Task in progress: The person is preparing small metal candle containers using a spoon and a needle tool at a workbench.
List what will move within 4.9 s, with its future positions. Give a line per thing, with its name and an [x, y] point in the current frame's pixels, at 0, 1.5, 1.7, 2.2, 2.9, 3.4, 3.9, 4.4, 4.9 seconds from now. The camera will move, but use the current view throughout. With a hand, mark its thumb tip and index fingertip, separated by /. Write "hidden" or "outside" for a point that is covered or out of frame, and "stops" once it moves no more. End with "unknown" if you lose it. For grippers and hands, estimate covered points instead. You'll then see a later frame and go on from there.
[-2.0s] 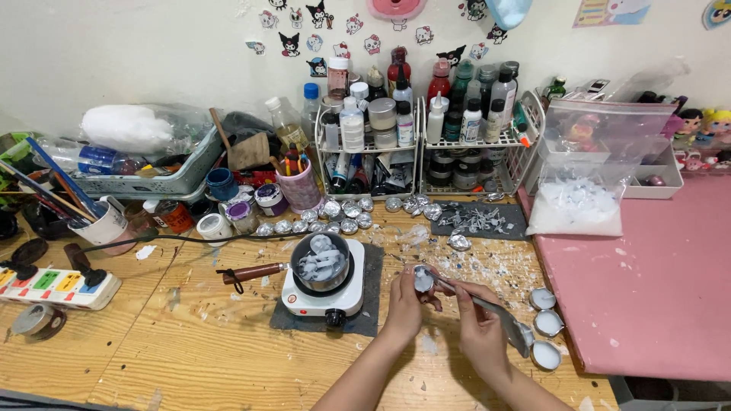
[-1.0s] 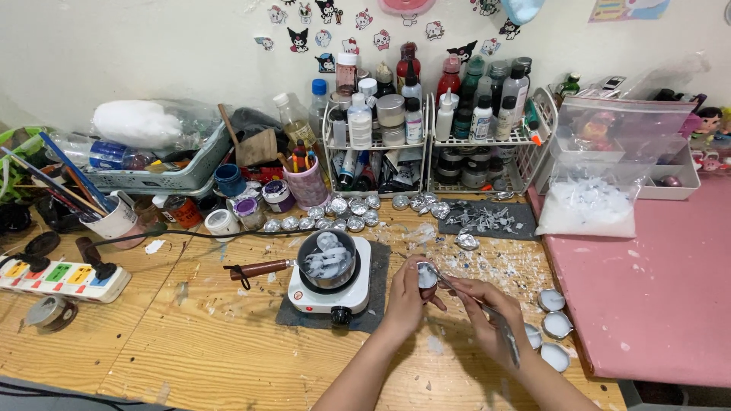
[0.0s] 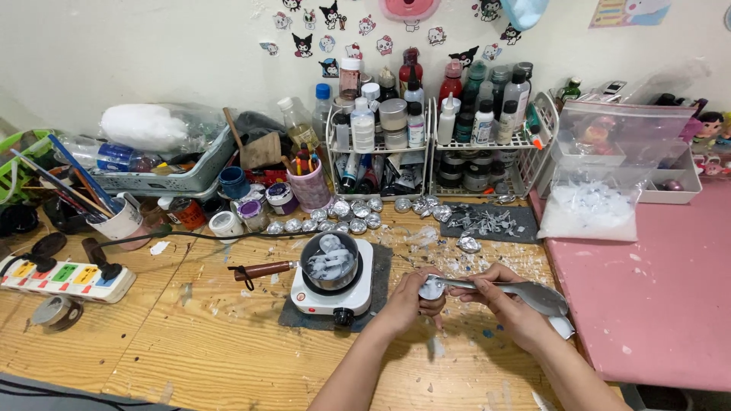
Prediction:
left hand: [424, 270]/[443, 290] [426, 265]/[439, 291] [422, 266]/[438, 282] [430, 270]/[442, 285] [419, 266]/[441, 288] [416, 263]/[443, 288] [416, 263]/[454, 275] [415, 274]/[451, 279] [417, 269]/[445, 277]

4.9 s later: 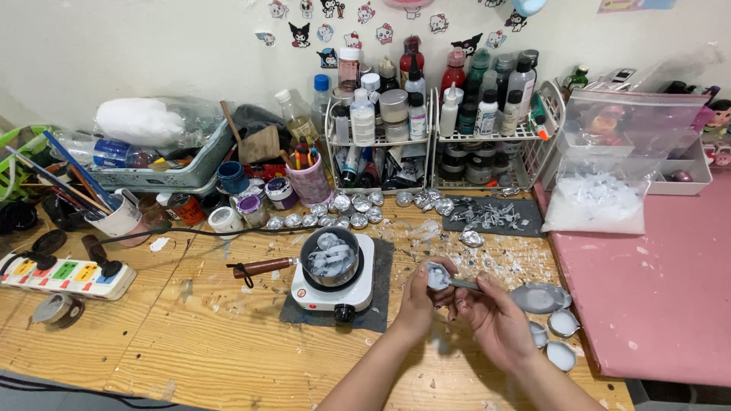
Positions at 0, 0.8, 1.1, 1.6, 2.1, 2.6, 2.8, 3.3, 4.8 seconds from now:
metal spoon: [509, 292] [502, 308] [481, 329] [527, 292] [468, 306] [473, 291] [472, 293] [473, 287] [468, 278]
small aluminium tealight cup: [436, 276] [443, 279] [443, 283] [434, 277] [444, 286] [446, 287] stops
pale wax disc: [436, 276] [442, 280] [441, 284] [442, 285] [444, 286] [446, 287] [448, 285] [454, 284] [448, 280]
left hand: [421, 263]/[450, 271] [435, 264]/[454, 272] [436, 267]/[452, 275] [437, 267]/[438, 270] [434, 266]/[437, 272] [436, 266]/[445, 277] [440, 267]/[449, 276] [450, 271]/[454, 268] [454, 291]/[448, 276]
right hand: [487, 282]/[476, 283] [480, 289]/[473, 295] [462, 315]/[462, 304] [513, 265]/[489, 274] [449, 315]/[451, 291] [458, 293]/[454, 303] [459, 292]/[454, 300] [467, 287]/[460, 282] [466, 281]/[455, 279]

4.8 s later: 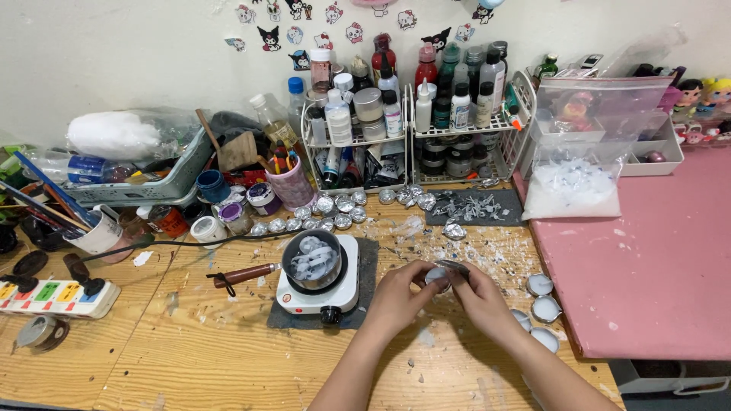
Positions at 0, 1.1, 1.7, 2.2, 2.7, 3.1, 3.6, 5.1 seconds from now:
metal spoon: [455, 272] [443, 276] [439, 286] [448, 273] [448, 277] [459, 271] stops
left hand: [441, 286]/[434, 272] [432, 277]/[432, 273] [437, 289]/[430, 267] [448, 284]/[437, 272] [444, 287]/[425, 272] [443, 280]/[432, 278] [439, 281]/[431, 261] [450, 287]/[452, 279]
right hand: [453, 274]/[443, 273] [444, 285]/[437, 281] [445, 299]/[443, 277] [452, 283]/[449, 283] [451, 291]/[447, 280] [453, 288]/[448, 283] [458, 277]/[450, 276] [459, 279]/[449, 268]

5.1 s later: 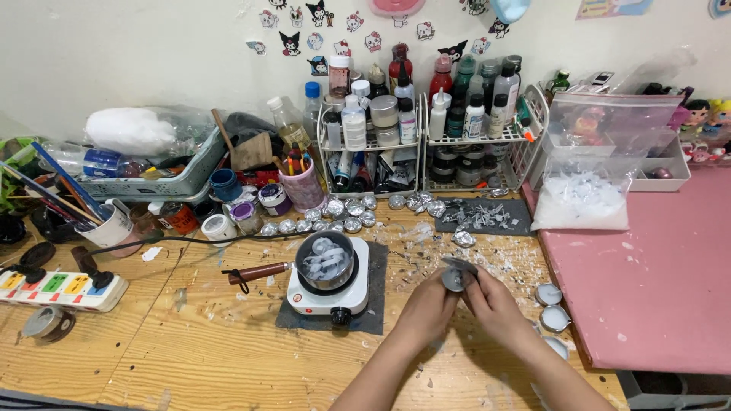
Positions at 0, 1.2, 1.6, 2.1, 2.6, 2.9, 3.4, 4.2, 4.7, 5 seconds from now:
metal spoon: [461, 272] [470, 270] [464, 271] [469, 269] [476, 282] [503, 283] [492, 293] [473, 293] [463, 304] [463, 303]
small aluminium tealight cup: [453, 280] [454, 274] [455, 277] [452, 276] [453, 273] [433, 264] [426, 269] [421, 258] [419, 260] [416, 263]
pale wax disc: [453, 280] [454, 274] [455, 277] [452, 276] [452, 274] [433, 264] [426, 269] [421, 258] [419, 260] [416, 263]
left hand: [457, 290]/[459, 283] [444, 268]/[432, 258] [452, 275]/[445, 268] [446, 273]/[441, 271] [445, 270]/[455, 261] [417, 254]/[435, 251] [403, 251]/[441, 259] [409, 253]/[427, 243] [409, 255]/[426, 245] [401, 256]/[424, 253]
right hand: [466, 282]/[456, 271] [470, 273]/[466, 284] [465, 278]/[457, 276] [461, 283]/[457, 276] [460, 278]/[457, 283] [500, 258]/[481, 271] [479, 282]/[469, 270] [467, 289]/[461, 273] [456, 297]/[452, 280] [457, 299]/[449, 282]

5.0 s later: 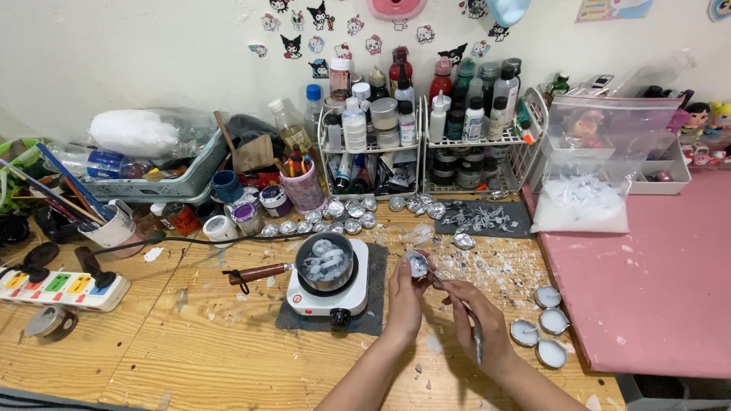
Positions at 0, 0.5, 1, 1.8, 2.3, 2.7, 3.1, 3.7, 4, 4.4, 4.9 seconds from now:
metal spoon: [463, 306] [477, 293] [475, 299] [478, 293] [471, 311] [482, 292] [494, 285] [498, 269] [483, 260] [392, 225] [451, 224]
small aluminium tealight cup: [417, 266] [418, 268] [414, 269] [424, 267] [415, 275] [418, 278] [422, 282] [433, 273] [440, 279] [433, 281] [425, 261]
pale wax disc: [417, 266] [418, 269] [415, 270] [424, 269] [415, 276] [419, 278] [421, 282] [433, 272] [442, 274] [373, 244] [341, 260]
left hand: [401, 259]/[425, 257] [400, 258]/[427, 264] [398, 261]/[425, 265] [410, 258]/[435, 257] [400, 261]/[425, 271] [401, 263]/[425, 271] [411, 259]/[433, 281] [421, 258]/[440, 278] [426, 264]/[444, 272] [421, 258]/[436, 268] [421, 257]/[431, 247]
right hand: [456, 302]/[449, 285] [466, 288]/[459, 279] [463, 296]/[459, 289] [470, 290]/[467, 278] [460, 303]/[450, 291] [468, 287]/[460, 281] [478, 279]/[468, 280] [495, 262]/[479, 258] [472, 265]/[471, 262] [369, 244]/[387, 234] [425, 233]/[445, 231]

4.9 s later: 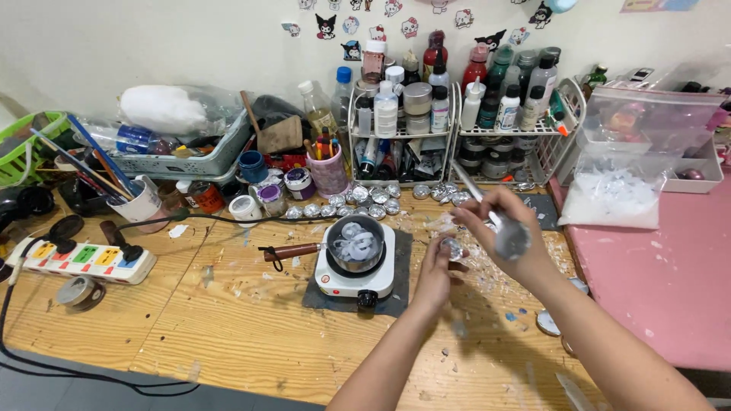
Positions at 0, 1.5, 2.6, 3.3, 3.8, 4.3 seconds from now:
metal spoon: [489, 209] [482, 316] [491, 218] [512, 259] [553, 260] [533, 272]
small aluminium tealight cup: [450, 248] [448, 264] [459, 263] [475, 261] [471, 263] [460, 259]
left hand: [447, 244]/[457, 234] [452, 269]/[443, 256] [458, 262]/[462, 264] [474, 261]/[477, 246] [459, 250]/[478, 244] [447, 249]/[459, 240]
right hand: [461, 218]/[481, 216] [465, 332]/[487, 325] [464, 225]/[488, 226] [488, 272]/[507, 269] [547, 240]/[533, 249] [512, 262]/[500, 256]

